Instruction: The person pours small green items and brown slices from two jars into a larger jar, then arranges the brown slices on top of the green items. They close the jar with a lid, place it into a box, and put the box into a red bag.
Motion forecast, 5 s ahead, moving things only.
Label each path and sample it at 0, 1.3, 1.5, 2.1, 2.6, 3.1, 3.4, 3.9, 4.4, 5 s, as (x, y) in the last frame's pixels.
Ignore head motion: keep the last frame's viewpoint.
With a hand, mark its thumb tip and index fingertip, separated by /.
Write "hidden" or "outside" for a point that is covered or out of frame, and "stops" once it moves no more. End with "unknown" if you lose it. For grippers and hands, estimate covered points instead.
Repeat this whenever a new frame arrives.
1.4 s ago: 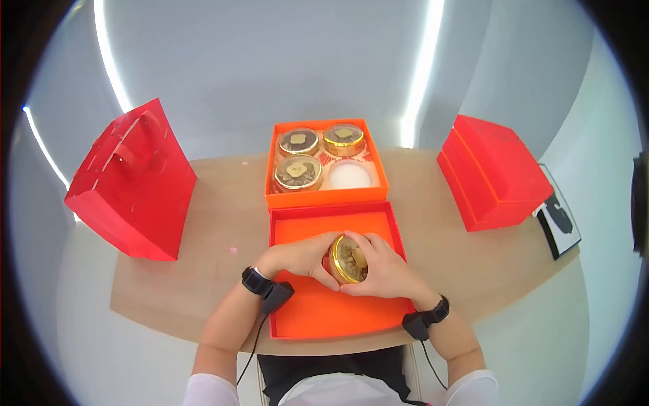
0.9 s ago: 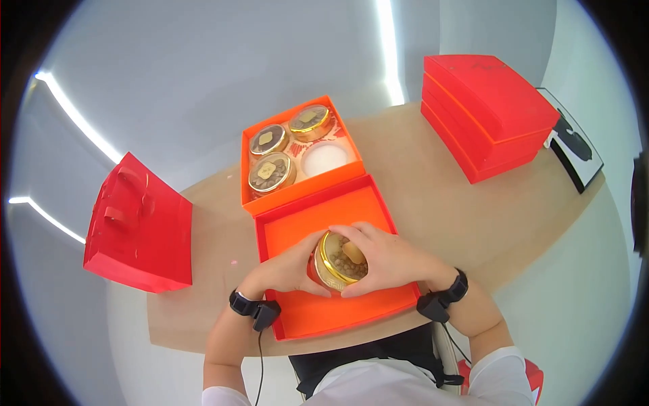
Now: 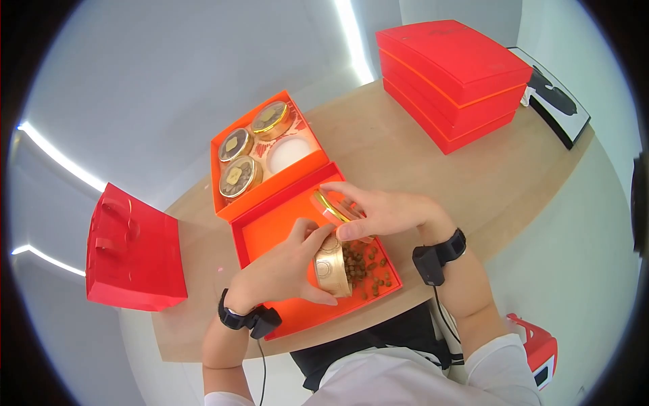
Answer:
round gold jar: (331, 267) (304, 250) (300, 250) (298, 243) (295, 242) (297, 238) (301, 231) (304, 227) (305, 225) (392, 158)
clear gold-rimmed lid: (340, 212) (338, 201) (337, 202) (317, 232) (314, 232) (316, 228) (336, 194) (317, 217) (319, 218) (395, 152)
left hand: (332, 302)/(328, 229) (310, 287)/(299, 222) (305, 286)/(290, 218) (316, 278)/(288, 215) (316, 275)/(285, 213) (314, 273)/(282, 211) (311, 269)/(276, 209) (325, 261)/(283, 186) (331, 268)/(285, 185) (266, 233)/(247, 202)
right hand: (334, 237)/(326, 186) (335, 239)/(327, 173) (334, 244)/(325, 174) (328, 279)/(302, 202) (326, 277)/(298, 202) (325, 275)/(299, 196) (332, 243)/(322, 164) (320, 265)/(303, 188) (324, 261)/(303, 189) (389, 180)/(392, 130)

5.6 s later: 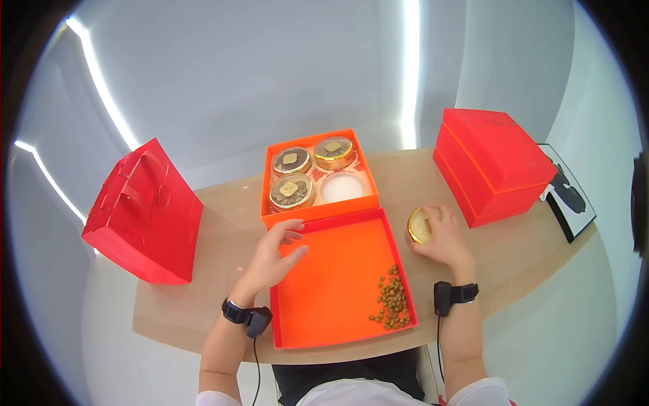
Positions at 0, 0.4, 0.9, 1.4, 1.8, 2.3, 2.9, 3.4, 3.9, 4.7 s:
round gold jar: (423, 229) (417, 224) (419, 233) (414, 228) (330, 280) (343, 257) (332, 273) stops
clear gold-rimmed lid: (425, 225) (421, 218) (421, 229) (419, 223) (328, 278) (341, 253) (329, 270) (430, 230) (429, 237) (437, 253)
left hand: (304, 249)/(300, 223) (296, 260)/(293, 238) (297, 267)/(296, 249) (298, 269)/(297, 253) (295, 265)/(294, 251) (296, 269)/(295, 254) stops
right hand: (414, 246)/(425, 208) (411, 241)/(422, 197) (413, 251)/(420, 210) (411, 250)/(415, 204) (339, 307)/(312, 265) (349, 287)/(327, 236) (334, 302)/(316, 253) (417, 254)/(430, 211) (417, 259)/(429, 221) (427, 278)/(441, 242)

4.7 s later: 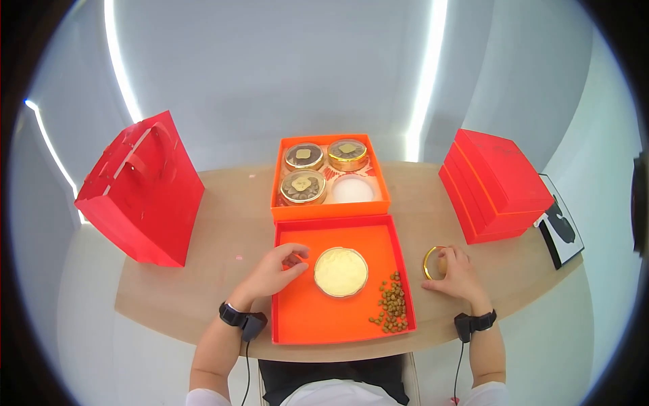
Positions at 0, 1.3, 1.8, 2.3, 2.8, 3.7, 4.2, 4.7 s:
round gold jar: (302, 191) (339, 192) (361, 238) (365, 241) (368, 238) (330, 235) (332, 239) (307, 234)
clear gold-rimmed lid: (302, 185) (335, 183) (356, 232) (361, 234) (359, 216) (268, 233) (266, 238) (265, 238)
bunch of brown slices: (302, 190) (338, 189) (358, 238) (363, 239) (371, 235) (320, 233) (310, 240) (310, 257)
left hand: (303, 266)/(305, 253) (348, 217)/(333, 161) (367, 267)/(347, 203) (369, 265)/(363, 212) (371, 229)/(355, 202) (256, 223)/(269, 215) (256, 231)/(269, 224) (253, 232)/(269, 223)
right hand: (426, 286)/(442, 254) (373, 263)/(392, 204) (347, 274)/(380, 206) (349, 274)/(373, 211) (354, 268)/(383, 207) (329, 258)/(343, 208) (326, 257)/(345, 214) (309, 259)/(303, 208)

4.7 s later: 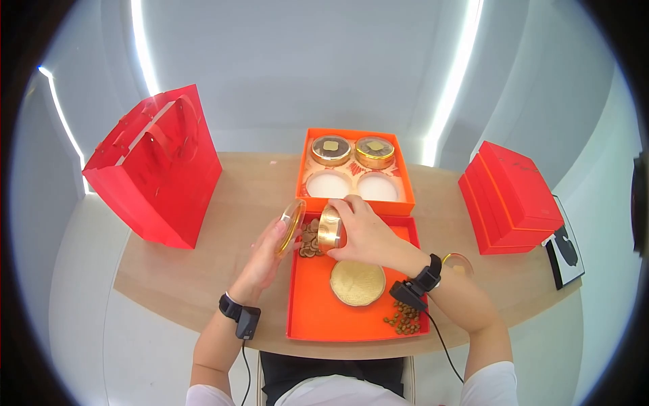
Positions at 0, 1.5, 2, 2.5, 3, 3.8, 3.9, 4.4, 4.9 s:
round gold jar: (333, 228) (369, 221) (391, 232) (392, 244) (398, 247) (374, 233) (374, 228) (378, 233) (377, 240)
clear gold-rimmed lid: (290, 228) (354, 219) (355, 212) (353, 223) (326, 249) (344, 233) (329, 223) (337, 239) (342, 249)
left hand: (280, 220)/(294, 212) (338, 213)/(349, 203) (364, 231)/(352, 187) (346, 215)/(357, 207) (314, 242)/(341, 232) (331, 200)/(363, 226) (314, 196)/(347, 214) (330, 215)/(357, 221) (338, 231)/(359, 237)
right hand: (333, 254)/(332, 201) (361, 251)/(375, 192) (396, 264)/(410, 204) (393, 277)/(409, 223) (396, 280)/(418, 242) (372, 264)/(384, 232) (374, 262)/(388, 230) (375, 265)/(393, 231) (376, 273)/(388, 241)

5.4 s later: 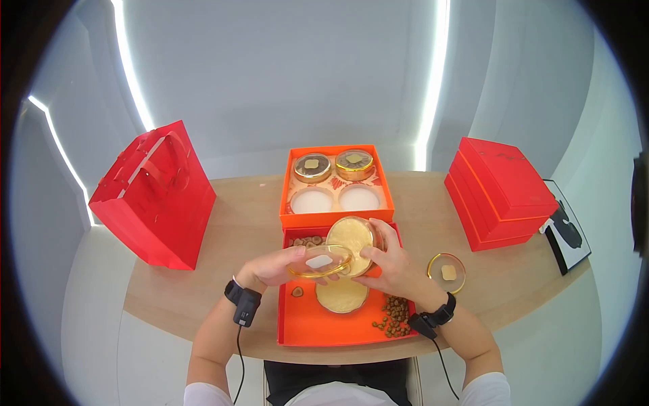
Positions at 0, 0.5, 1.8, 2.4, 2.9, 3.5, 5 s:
round gold jar: (353, 247) (364, 231) (362, 256) (363, 260) (361, 261) (360, 262) (373, 268)
clear gold-rimmed lid: (319, 261) (307, 250) (354, 249) (353, 254) (350, 254) hidden (376, 258)
left hand: (307, 248)/(341, 253) (284, 228)/(325, 232) (367, 287)/(358, 227) (359, 292)/(358, 233) (359, 296)/(355, 232) unknown
right hand: (357, 277)/(363, 253) (360, 263)/(369, 237) (355, 289)/(373, 225) (356, 294)/(367, 237) (357, 298)/(362, 237) (357, 298)/(364, 233) (373, 300)/(372, 252)

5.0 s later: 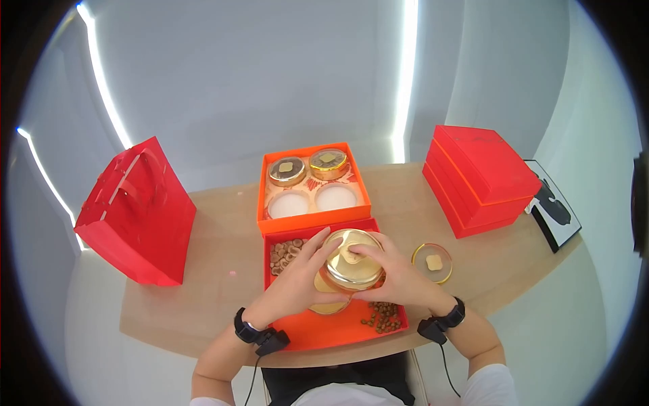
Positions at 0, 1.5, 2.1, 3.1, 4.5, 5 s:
round gold jar: (352, 266) (420, 225) stops
clear gold-rimmed lid: (354, 256) (423, 218) (417, 218) stops
round gold jar: (330, 166) (330, 166) (330, 166) (325, 168) (354, 256) (355, 245)
clear gold-rimmed lid: (329, 159) (329, 159) (329, 159) (325, 161) (301, 238) (293, 238)
bunch of brown slices: (329, 161) (329, 161) (329, 161) (324, 163) (350, 251) hidden
left hand: (343, 299)/(343, 239) (268, 266)/(266, 251) (273, 266)/(270, 254) (269, 266)/(265, 252) (292, 257)/(293, 229) (291, 253)/(288, 233)
right hand: (356, 298)/(350, 250) (417, 243)/(432, 212) (398, 212)/(408, 182) (321, 181)/(330, 152) (354, 284)/(366, 224) (350, 250)/(374, 229)

